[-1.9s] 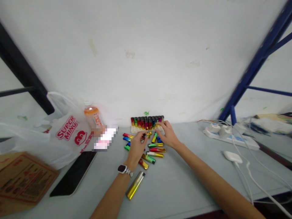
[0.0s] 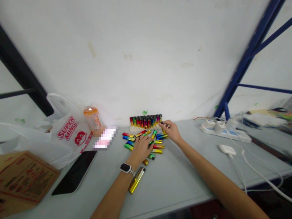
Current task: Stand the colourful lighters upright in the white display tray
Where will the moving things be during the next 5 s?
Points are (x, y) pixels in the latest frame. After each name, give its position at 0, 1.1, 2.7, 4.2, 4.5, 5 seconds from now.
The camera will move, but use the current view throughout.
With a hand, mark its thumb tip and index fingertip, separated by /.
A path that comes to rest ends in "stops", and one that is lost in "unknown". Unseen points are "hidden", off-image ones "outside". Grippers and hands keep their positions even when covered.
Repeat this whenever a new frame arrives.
green and gold lighter: (156, 142) (155, 141) (165, 137) (162, 119) stops
red and gold lighter: (158, 147) (158, 147) (158, 147) (155, 137) (154, 136) (152, 136)
left hand: (153, 144)/(155, 142) (151, 144)/(153, 140) (158, 147)/(155, 146) (157, 139)/(156, 139) (155, 137)/(153, 136) (154, 137)/(152, 134)
right hand: (160, 124)/(160, 124) (159, 124)/(159, 116) (164, 127)/(159, 138) (161, 119)/(160, 118) (163, 120)/(161, 116) (153, 126)/(150, 141)

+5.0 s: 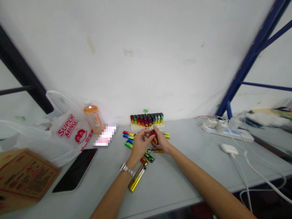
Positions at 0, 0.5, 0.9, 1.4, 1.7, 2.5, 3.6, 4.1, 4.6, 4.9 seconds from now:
red and gold lighter: (152, 134) (158, 134) (163, 134) (161, 125) (160, 120) (156, 119) hidden hidden hidden hidden
silver and gold lighter: (156, 151) (156, 151) (157, 150) (157, 147) (155, 146) (153, 142) (161, 134) (161, 136) (161, 135) (162, 134)
left hand: (154, 135)/(152, 133) (157, 144)/(156, 144) (157, 153)/(156, 150) (154, 149)/(157, 149) (156, 148)/(157, 147) (155, 141)/(153, 142) (152, 137)/(152, 138) (152, 139)/(152, 140) (153, 141)/(155, 138) (156, 143)/(157, 138)

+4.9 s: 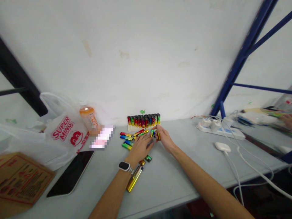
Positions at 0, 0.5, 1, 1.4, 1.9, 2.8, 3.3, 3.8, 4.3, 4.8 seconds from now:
silver and gold lighter: (158, 134) (153, 124) (150, 123) (150, 122) hidden hidden hidden hidden hidden hidden
green and gold lighter: (152, 133) (151, 135) (151, 136) (151, 136) (154, 130) (161, 134) (159, 132) (157, 121) stops
green and yellow lighter: (145, 132) (145, 132) (145, 132) (145, 132) (145, 132) (145, 132) (145, 132) (145, 132) (150, 137) (151, 130)
left hand: (153, 144)/(155, 138) (150, 142)/(152, 142) (147, 142)/(151, 139) (148, 137)/(149, 135) (151, 135)/(149, 135) (150, 139)/(151, 142) (150, 140)/(150, 143) (149, 139)/(149, 132) (148, 140)/(152, 136) (150, 132)/(148, 130)
right hand: (157, 126)/(153, 130) (152, 122)/(151, 120) (149, 121)/(148, 121) (151, 123)/(150, 117) (153, 127)/(151, 131) (161, 127)/(159, 137) (159, 125)/(158, 128) (157, 120)/(156, 118) (156, 120)/(155, 119) (155, 126)/(154, 131)

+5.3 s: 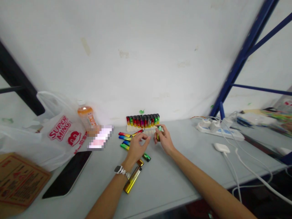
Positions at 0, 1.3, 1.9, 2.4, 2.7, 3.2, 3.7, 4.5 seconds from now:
green and yellow lighter: (159, 133) (157, 128) (153, 123) (156, 122) (156, 122) hidden hidden hidden
blue and gold lighter: (157, 138) (157, 138) (157, 138) (158, 137) (156, 134) (155, 135) (161, 136) (163, 122)
left hand: (150, 137)/(149, 141) (152, 141)/(150, 146) (152, 142)/(153, 142) (155, 140)/(155, 138) (154, 138)/(154, 138) (145, 136)/(147, 135) (150, 142)/(151, 145) (150, 149)/(153, 148)
right hand: (156, 128)/(156, 129) (155, 129)/(154, 128) (153, 122)/(152, 121) (156, 125)/(154, 119) (153, 133)/(153, 134) (150, 132)/(152, 139) (155, 133)/(157, 139) (160, 122)/(160, 122)

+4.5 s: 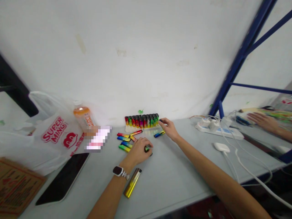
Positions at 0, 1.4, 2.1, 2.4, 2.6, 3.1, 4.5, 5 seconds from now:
blue and gold lighter: (159, 134) (159, 136) (156, 134) (159, 136) (158, 136) (159, 136) (158, 121) (158, 121)
green and gold lighter: (147, 149) (147, 149) (147, 149) (147, 149) (147, 149) (147, 149) (148, 138) (156, 140)
left hand: (150, 150)/(153, 149) (152, 144)/(153, 142) (151, 145)/(151, 144) (151, 145)/(152, 145) (151, 145)/(151, 145) (152, 146)/(151, 145) (153, 140)/(153, 136) (154, 143)/(150, 134)
right hand: (159, 122)/(159, 122) (160, 140)/(158, 135) (155, 126)/(152, 135) (159, 129)/(157, 139) (158, 130)/(157, 139) (159, 129)/(157, 137) (157, 124)/(157, 117) (155, 130)/(157, 143)

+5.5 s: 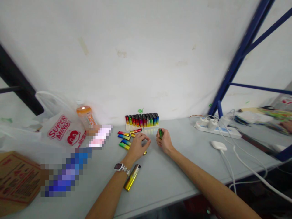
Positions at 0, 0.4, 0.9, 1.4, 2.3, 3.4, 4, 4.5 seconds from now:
green and gold lighter: (161, 134) (160, 135) (156, 135) (142, 136) (148, 134) (136, 125) hidden hidden
purple and gold lighter: (140, 139) (140, 139) (140, 139) (140, 139) (141, 137) (142, 137) (138, 129) hidden
left hand: (150, 140)/(149, 142) (150, 141)/(150, 142) (148, 141)/(148, 140) (136, 139)/(137, 136) (138, 139)/(138, 137) (138, 140)/(139, 138) (135, 131)/(134, 129) unknown
right hand: (161, 129)/(159, 137) (161, 127)/(158, 136) (155, 129)/(153, 132) (139, 128)/(139, 130) (146, 138)/(148, 136) (134, 123)/(135, 121) (142, 122)/(143, 119) (146, 127)/(143, 127)

